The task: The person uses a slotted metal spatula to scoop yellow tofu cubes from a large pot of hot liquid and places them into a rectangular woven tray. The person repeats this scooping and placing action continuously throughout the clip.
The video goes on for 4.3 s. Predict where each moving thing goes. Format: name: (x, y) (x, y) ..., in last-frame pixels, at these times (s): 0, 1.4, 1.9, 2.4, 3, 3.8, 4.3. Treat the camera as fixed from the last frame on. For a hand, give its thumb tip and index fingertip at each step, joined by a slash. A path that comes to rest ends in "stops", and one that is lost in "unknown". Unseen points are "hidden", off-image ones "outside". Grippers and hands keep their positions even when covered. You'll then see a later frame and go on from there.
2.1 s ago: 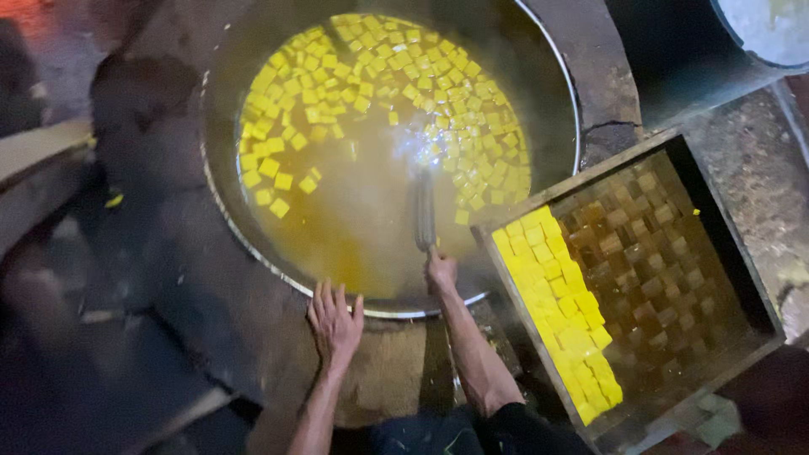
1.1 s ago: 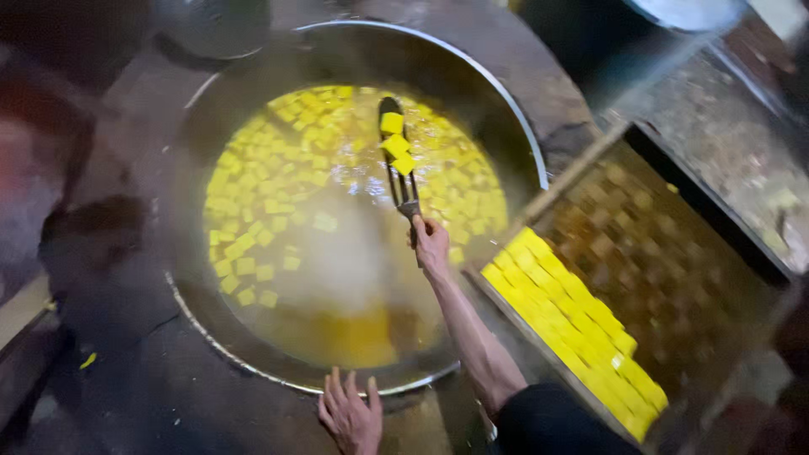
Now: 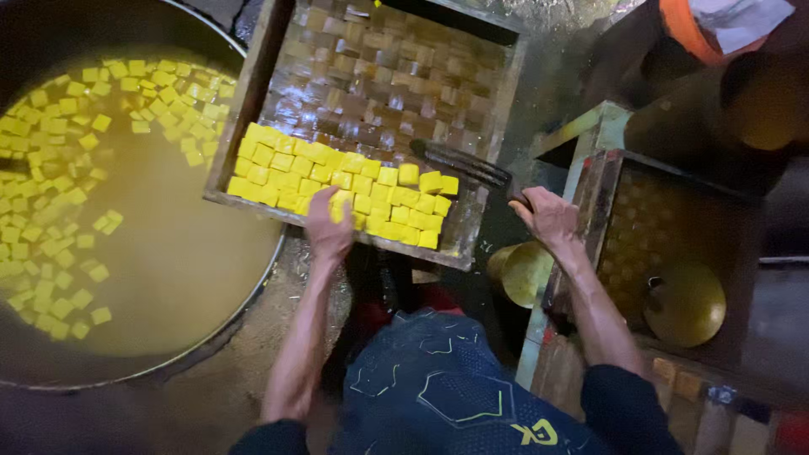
slotted metal spatula: (475, 171) (195, 196) (216, 206) (203, 178) (170, 247) (168, 246) (94, 286)
bunch of yellow tofu cubes: hidden hidden hidden (158, 153) (128, 250) (140, 252) (44, 295)
left hand: (346, 205)/(334, 191) (186, 303)/(158, 305) (215, 312)/(187, 315) (218, 308)/(195, 312) (212, 302)/(191, 307) stops
right hand: (512, 205)/(525, 197) (263, 223)/(265, 225) (220, 211)/(231, 223) (217, 199)/(232, 211) (183, 253)/(208, 250) (191, 242)/(212, 239) (129, 269)/(144, 266)

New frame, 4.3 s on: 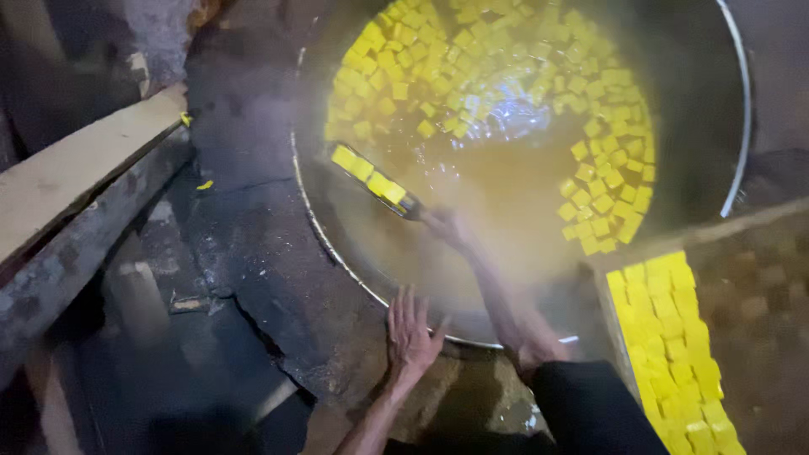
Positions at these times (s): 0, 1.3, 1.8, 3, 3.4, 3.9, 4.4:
slotted metal spatula: (386, 190) (752, 391) (770, 422) (432, 224) (405, 160) (381, 129) (457, 194)
bunch of yellow tofu cubes: (368, 174) (725, 327) (698, 316) (703, 287) stops
bunch of yellow tofu cubes: hidden hidden hidden hidden hidden (353, 96) (457, 186)
left hand: (446, 316)/(422, 291) (675, 292)/(703, 277) (670, 280)/(677, 279) (428, 280)/(399, 244) (431, 291)/(403, 255) (428, 293)/(403, 260) (426, 300)/(403, 267)
right hand: (421, 212)/(424, 213) (740, 451)/outside outside (454, 252)/(453, 266) (416, 177)/(426, 195) (393, 154)/(406, 165) (465, 235)/(462, 244)

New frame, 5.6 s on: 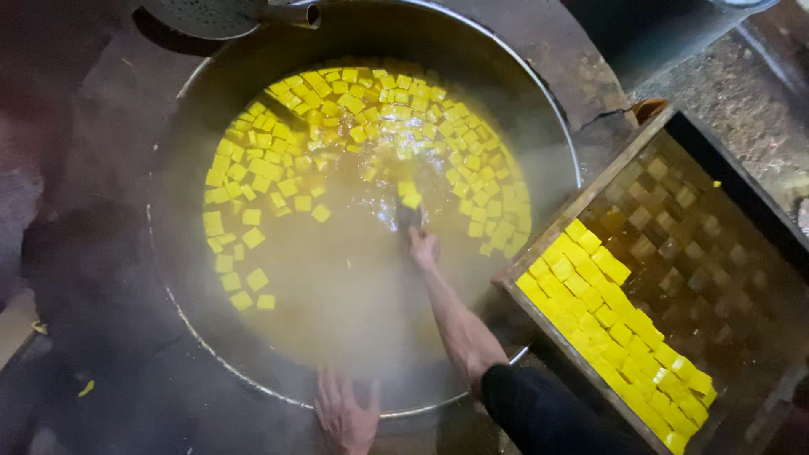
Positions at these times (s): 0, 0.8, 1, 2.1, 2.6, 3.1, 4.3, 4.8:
slotted metal spatula: (410, 209) (544, 221) (636, 296) (732, 373) (646, 299) (536, 257) (322, 225) (302, 198)
bunch of yellow tofu cubes: (408, 192) (540, 184) (629, 267) (658, 334) hidden hidden hidden hidden
bunch of yellow tofu cubes: hidden hidden hidden hidden hidden hidden (298, 201) (274, 172)
left hand: (375, 383)/(345, 363) (345, 382)/(320, 370) (349, 387)/(330, 376) (680, 332)/(678, 317) (518, 329)/(501, 312) (409, 360)/(372, 341) (429, 372)/(398, 359) (421, 375)/(393, 355)
right hand: (406, 220)/(410, 233) (565, 290)/(559, 288) (670, 361)/(667, 350) (754, 433)/(755, 425) (672, 356)/(677, 343) (567, 332)/(555, 325) (342, 233)/(352, 249) (321, 223)/(328, 230)

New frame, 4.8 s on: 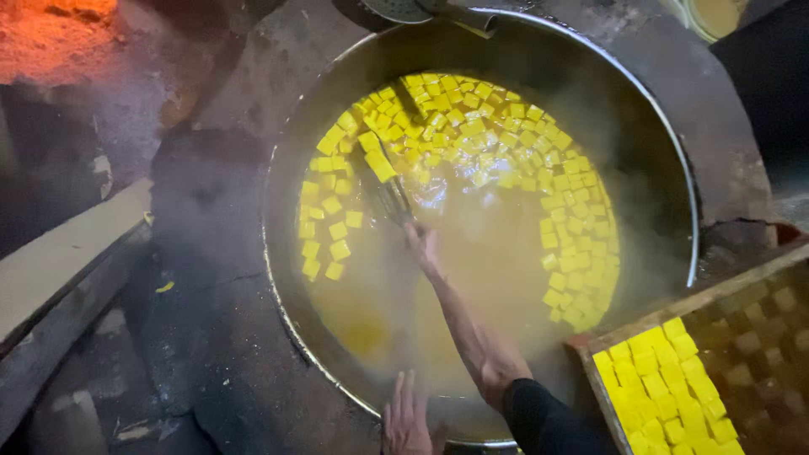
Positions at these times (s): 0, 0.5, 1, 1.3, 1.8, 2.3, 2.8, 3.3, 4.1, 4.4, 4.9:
slotted metal spatula: (392, 191) (527, 294) outside outside outside outside outside (705, 441) (361, 302) (400, 272) (502, 268)
bunch of yellow tofu cubes: (377, 157) (513, 247) outside outside outside outside hidden hidden hidden hidden hidden
bunch of yellow tofu cubes: hidden hidden hidden hidden hidden hidden hidden hidden (340, 261) (385, 238) (499, 258)
left hand: (441, 411)/(419, 377) (422, 403)/(395, 388) (429, 402)/(421, 393) outside/(584, 445) outside outside outside (425, 397)/(407, 379) (421, 405)/(402, 381) (432, 416)/(410, 391) (430, 425)/(408, 399)
right hand: (402, 221)/(403, 229) (565, 364)/(558, 362) outside outside outside outside outside outside (365, 309)/(367, 321) (417, 311)/(415, 320) (505, 290)/(507, 298)

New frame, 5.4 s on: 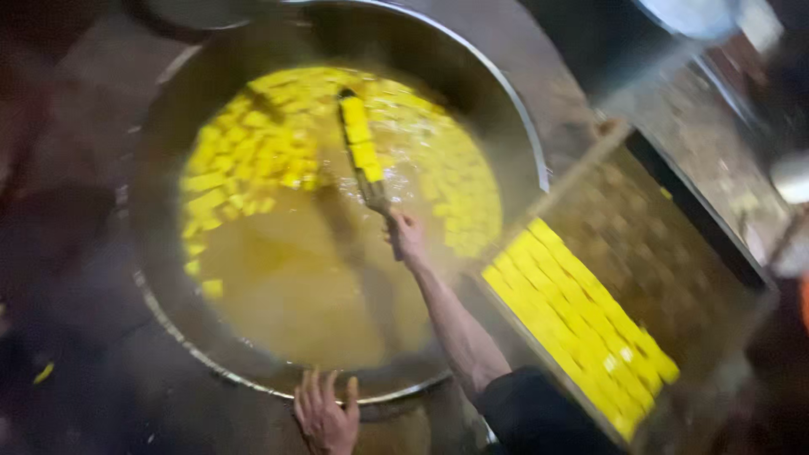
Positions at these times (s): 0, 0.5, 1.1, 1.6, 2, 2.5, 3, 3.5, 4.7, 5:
slotted metal spatula: (369, 171) (595, 262) (582, 269) (607, 286) (402, 244) (424, 214) (408, 213) (363, 254) (342, 213) (297, 206)
bunch of yellow tofu cubes: (360, 136) (592, 243) (564, 257) (569, 239) stops
bunch of yellow tofu cubes: hidden hidden hidden hidden hidden hidden (407, 195) (358, 242) (321, 201) (278, 186)
left hand: (352, 383)/(331, 373) (400, 343)/(387, 329) (520, 315)/(517, 300) (453, 326)/(448, 312) (341, 365)/(312, 349) (355, 379)/(331, 366) (358, 373)/(336, 362) (357, 372)/(330, 360) (355, 374)/(335, 363) (349, 376)/(330, 369)
right hand: (390, 207)/(387, 214) (623, 306)/(624, 305) (605, 314)/(615, 308) (624, 329)/(632, 326) (432, 290)/(424, 300) (424, 229)/(430, 243) (412, 240)/(416, 241) (367, 265)/(365, 280) (353, 214)/(363, 221) (326, 230)/(328, 237)

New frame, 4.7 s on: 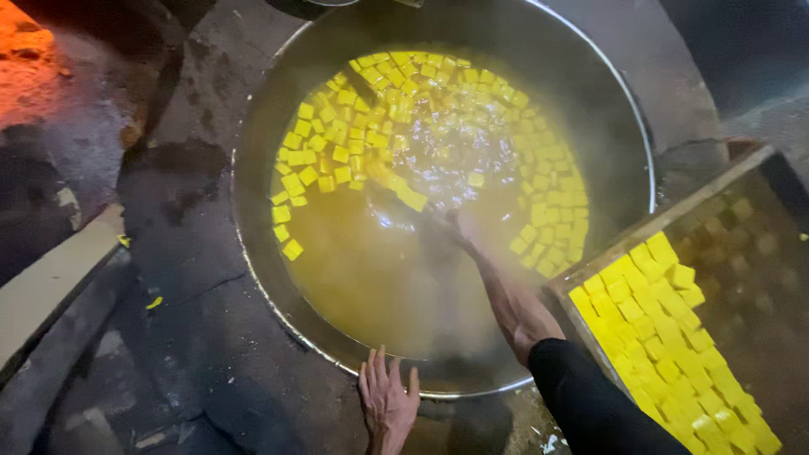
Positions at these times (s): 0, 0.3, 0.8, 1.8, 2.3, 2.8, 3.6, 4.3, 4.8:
slotted metal spatula: (421, 205) (381, 193) (669, 327) (733, 384) outside (781, 431) (449, 261) (406, 166) (467, 222)
bunch of yellow tofu cubes: (402, 190) (367, 170) (652, 289) (686, 340) (709, 353) (709, 347) hidden hidden hidden
bunch of yellow tofu cubes: hidden hidden hidden hidden hidden hidden hidden (387, 133) (465, 219)
left hand: (412, 370)/(394, 354) (405, 370)/(386, 358) (380, 365)/(366, 353) (665, 297)/(671, 280) (679, 337)/(699, 318) (437, 371)/(430, 354) (432, 354)/(401, 336) (441, 382)/(412, 358) (439, 385)/(413, 361)
right hand: (432, 208)/(440, 216) (406, 221)/(405, 227) (706, 389)/(707, 378) (767, 451)/(784, 444) outside outside (471, 285)/(473, 298) (431, 203)/(436, 216) (486, 240)/(485, 249)

